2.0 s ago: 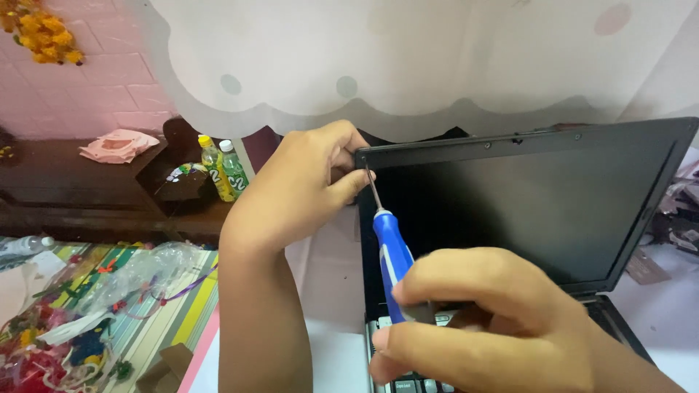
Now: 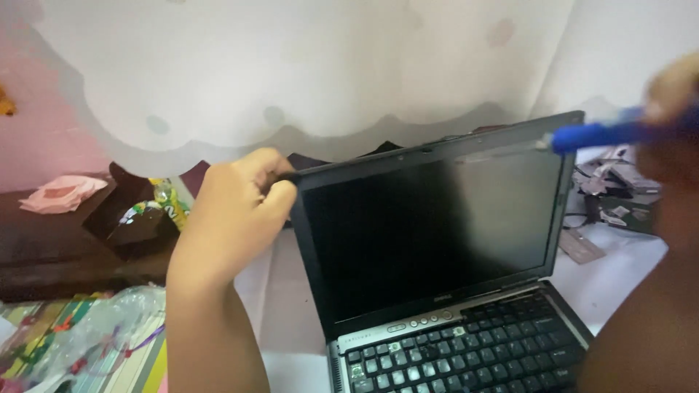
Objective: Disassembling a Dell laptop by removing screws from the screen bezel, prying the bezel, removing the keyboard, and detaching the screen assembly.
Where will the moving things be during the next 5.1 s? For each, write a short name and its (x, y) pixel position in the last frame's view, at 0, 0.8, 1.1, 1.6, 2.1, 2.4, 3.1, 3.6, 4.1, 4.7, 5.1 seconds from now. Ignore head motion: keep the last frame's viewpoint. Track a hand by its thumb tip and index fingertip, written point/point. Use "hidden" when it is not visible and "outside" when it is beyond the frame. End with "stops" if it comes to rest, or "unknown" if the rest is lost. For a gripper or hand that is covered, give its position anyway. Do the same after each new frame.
blue and grey screwdriver handle: (617, 133) (549, 115) (480, 146) (479, 142) (574, 119) outside (687, 195) (666, 203) (670, 201) (657, 184) (615, 207)
metal screwdriver shaft: (500, 154) hidden hidden hidden hidden (605, 125) (568, 144) (558, 150) (569, 146) (553, 143) (537, 151)
left hand: (276, 189)/(297, 192) (314, 190)/(296, 199) (315, 194)/(295, 189) (321, 193)/(305, 180) (319, 192)/(306, 183) (372, 180)/(333, 181) (479, 165)/(449, 145) stops
right hand: (687, 116)/(630, 129) (526, 122)/(510, 101) (431, 164)/(442, 131) (437, 150)/(444, 144) (547, 83)/(529, 68) outside (692, 223)/outside (675, 202)/outside (647, 240)/outside (618, 218)/outside (621, 225)/(642, 224)

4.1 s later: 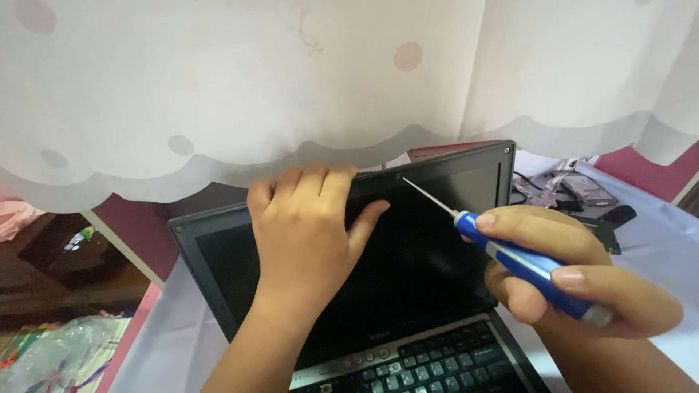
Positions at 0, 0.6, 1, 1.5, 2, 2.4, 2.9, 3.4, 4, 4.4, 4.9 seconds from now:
blue and grey screwdriver handle: (524, 263) (523, 237) (494, 256) (499, 255) (481, 242) (492, 244) (496, 246) (503, 251) (507, 250) (507, 252) (514, 239)
right hand: (504, 306)/(570, 268) (501, 267)/(602, 231) (509, 272)/(508, 284) (513, 325)/(540, 258) (514, 328)/(509, 293) (501, 313)/(522, 300) (564, 290)/(550, 268) (528, 315)/(535, 288) (526, 316)/(551, 248) (530, 304)/(553, 250) (536, 267)/(549, 251)

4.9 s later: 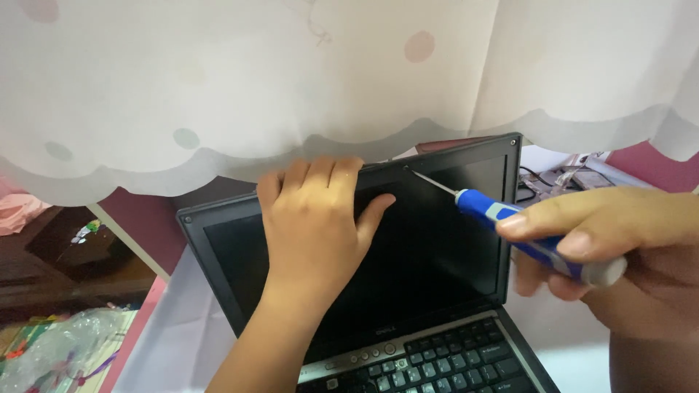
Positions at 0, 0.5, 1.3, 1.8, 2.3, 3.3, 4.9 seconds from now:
blue and grey screwdriver handle: (531, 234) (531, 234) (532, 229) (533, 230) (541, 222) (536, 219) hidden
left hand: (387, 194)/(353, 170) (385, 194)/(351, 172) (383, 195)/(350, 173) (384, 195)/(351, 175) (384, 196)/(350, 175) (383, 193)/(349, 175) (370, 179)/(343, 147)
right hand: (552, 262)/(569, 246) (548, 274)/(558, 258) (535, 286)/(557, 265) (532, 278)/(550, 223) (525, 280)/(576, 204) (532, 257)/(538, 213) unknown

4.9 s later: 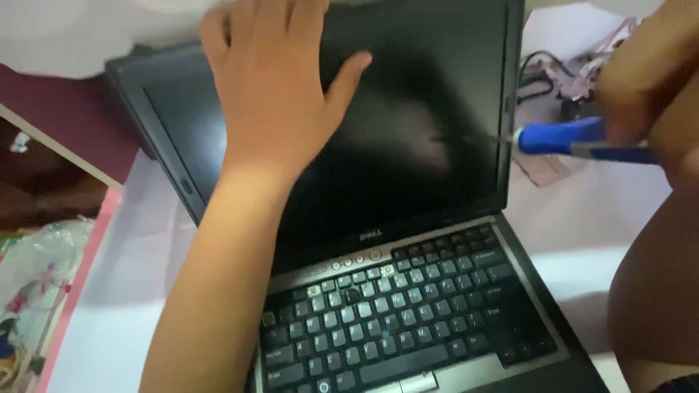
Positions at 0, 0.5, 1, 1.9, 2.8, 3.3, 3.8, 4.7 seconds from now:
blue and grey screwdriver handle: hidden hidden (589, 174) (495, 244) (458, 215) (460, 207) (466, 207) (459, 222)
metal screwdriver shaft: hidden hidden (481, 191) (393, 252) (381, 271) (382, 255) (408, 246) (394, 271)
left hand: (359, 51)/outside (409, 323)/(414, 310) (421, 354)/(405, 351) (122, 174)/(131, 175) (249, 179)/(254, 170) (248, 203)/(250, 197) (184, 243)/(191, 242) (173, 251)/(191, 247)

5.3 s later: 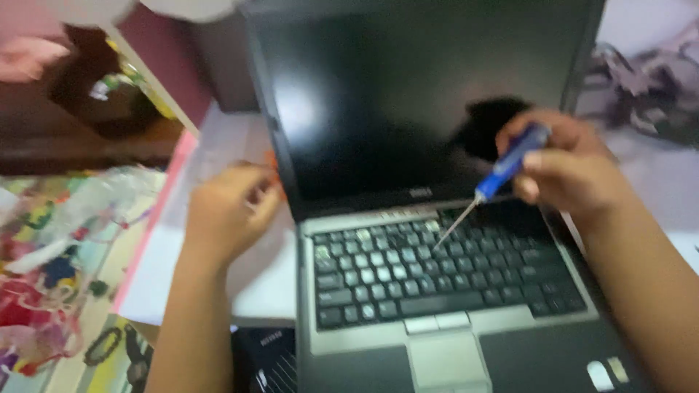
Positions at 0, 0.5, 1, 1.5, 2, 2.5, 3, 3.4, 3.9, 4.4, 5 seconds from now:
blue and grey screwdriver handle: (511, 163) outside (641, 350) outside outside outside (511, 387) (488, 385) (474, 390) outside outside
metal screwdriver shaft: (454, 226) (586, 296) (521, 340) (517, 334) (491, 386) (446, 379) (375, 373) (384, 360) (395, 376) outside outside
left hand: (275, 192)/(276, 188) (315, 257)/(315, 229) (316, 255)/(315, 229) (315, 257)/(315, 231) (473, 384)/(466, 377) outside/(432, 376) (381, 381)/(379, 361) (381, 358)/(366, 352) (394, 385)/(378, 379) outside (422, 381)/(394, 391)
right hand: (528, 164)/(516, 137) outside/(684, 261) (639, 354)/(596, 327) outside/(584, 370) outside outside outside (464, 387)/(479, 367) outside/(476, 382) (493, 387)/(467, 359) outside

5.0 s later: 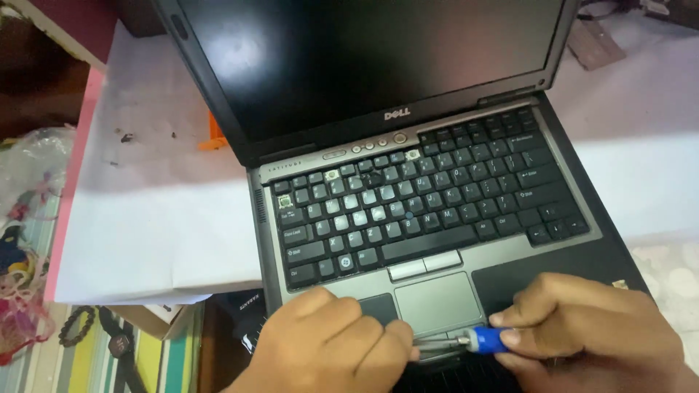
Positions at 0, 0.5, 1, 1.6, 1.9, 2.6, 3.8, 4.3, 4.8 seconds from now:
blue and grey screwdriver handle: (494, 340) (493, 327) (511, 320) (516, 320) (504, 317) (474, 304) (576, 292) outside (625, 299)
metal screwdriver shaft: (433, 344) (442, 315) (435, 305) (444, 306) (451, 310) (450, 301) hidden (522, 255) (478, 259)
left hand: (417, 327)/(385, 342) (410, 294)/(398, 324) (434, 299)/(401, 315) (441, 300)/(403, 319) (450, 301)/(411, 319) (451, 294)/(410, 319) (483, 294)/(470, 297) (406, 277)/(409, 213) (363, 257)/(362, 199)
right hand: (488, 353)/(509, 361) (498, 340)/(472, 297) (497, 318)/(484, 290) (508, 330)/(493, 290) (499, 319)/(483, 290) (483, 312)/(476, 287) (564, 315)/(550, 274) outside (589, 298)/(610, 289)

